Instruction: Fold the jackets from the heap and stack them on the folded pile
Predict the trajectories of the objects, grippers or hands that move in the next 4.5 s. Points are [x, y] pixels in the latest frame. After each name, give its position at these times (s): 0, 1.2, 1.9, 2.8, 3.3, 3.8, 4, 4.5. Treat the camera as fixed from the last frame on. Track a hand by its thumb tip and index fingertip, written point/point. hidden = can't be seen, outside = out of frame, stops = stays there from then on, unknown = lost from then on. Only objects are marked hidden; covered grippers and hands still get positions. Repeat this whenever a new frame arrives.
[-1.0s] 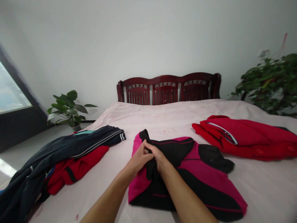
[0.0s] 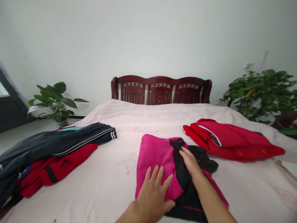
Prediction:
magenta and black jacket: [174, 177] [172, 177] [170, 178] [175, 175] [195, 170] [194, 177] [193, 180] [188, 176]
left hand: [177, 205]/[173, 175] [178, 197]/[178, 202] [186, 206]/[189, 206] [150, 177]/[153, 167] [212, 177]/[205, 159] [210, 194]/[203, 174] [214, 209]/[206, 183] [208, 220]/[213, 204]
right hand: [179, 149]/[177, 144] [165, 144]/[164, 144] [162, 146]/[161, 139] [167, 162]/[170, 152] unknown

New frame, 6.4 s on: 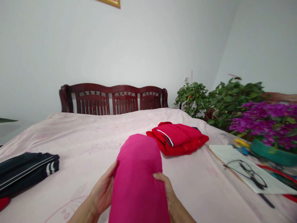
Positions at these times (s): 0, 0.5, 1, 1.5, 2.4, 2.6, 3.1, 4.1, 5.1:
magenta and black jacket: hidden [173, 134] [177, 128] [176, 129] [158, 146] stops
navy jacket with teal panels and white piping: [19, 172] [19, 172] [19, 172] [19, 172] [19, 172] [19, 172] hidden outside [58, 197]
left hand: [122, 164]/[132, 162] [107, 186]/[105, 175] unknown

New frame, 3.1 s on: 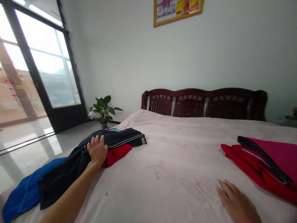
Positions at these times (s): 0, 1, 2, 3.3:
navy jacket with teal panels and white piping: [86, 155] [118, 130] [159, 159] [213, 184]
left hand: [106, 144]/[103, 136] [134, 128]/[139, 127] [158, 166]/[157, 172] [150, 144]/[152, 140]
right hand: [225, 200]/[217, 192] [221, 190]/[220, 182] [174, 157]/[174, 154] [259, 179]/[261, 183]

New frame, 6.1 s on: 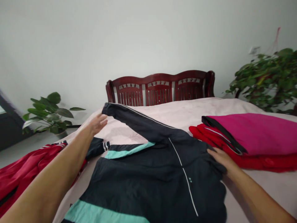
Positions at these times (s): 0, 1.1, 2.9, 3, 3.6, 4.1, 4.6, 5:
navy jacket with teal panels and white piping: [155, 177] [149, 179] [150, 191] [149, 193] [147, 198] [150, 192] [146, 191] [148, 195]
left hand: [110, 116]/[109, 115] [107, 155]/[102, 147] outside outside outside [113, 183]/[123, 175] [90, 198]/[94, 180] outside

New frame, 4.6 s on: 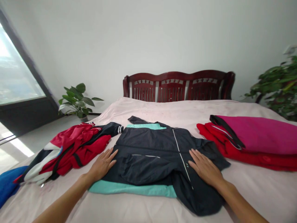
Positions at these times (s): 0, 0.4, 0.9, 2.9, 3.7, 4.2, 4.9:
navy jacket with teal panels and white piping: [155, 162] [158, 162] [159, 158] [158, 150] [158, 152] [155, 151] [158, 152]
left hand: [115, 160]/[117, 150] [88, 202]/[98, 181] [99, 164]/[100, 165] [116, 156]/[122, 145] [118, 146]/[116, 147] [115, 147]/[112, 152] [112, 149]/[111, 150]
right hand: [190, 163]/[188, 152] [184, 170]/[181, 156] [184, 159]/[175, 150] [195, 166]/[188, 159] [195, 167]/[187, 160] [206, 169]/[199, 164] [209, 175]/[198, 172]

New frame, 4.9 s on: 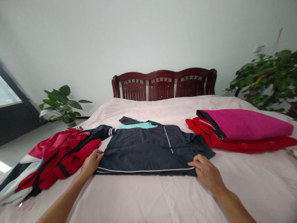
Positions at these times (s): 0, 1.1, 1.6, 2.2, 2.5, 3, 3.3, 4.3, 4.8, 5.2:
navy jacket with teal panels and white piping: [151, 151] [146, 152] [145, 152] [145, 152] [145, 151] [148, 152] [148, 152] [149, 153] [148, 151] [146, 150]
left hand: [103, 153]/[102, 154] [121, 162]/[124, 154] [117, 163]/[124, 158] [115, 164]/[123, 160] [116, 163]/[123, 160] [121, 162]/[125, 155] [118, 159]/[119, 151] [110, 156]/[109, 149] [112, 154]/[111, 148] [148, 145]/[148, 138]
right hand: [197, 166]/[188, 165] [183, 161]/[181, 153] [205, 184]/[196, 164] [202, 169]/[196, 168] [208, 173]/[199, 165] [166, 157]/[164, 145] [165, 160]/[165, 150] [176, 158]/[177, 149] [176, 153]/[176, 150] [165, 121]/[164, 124]

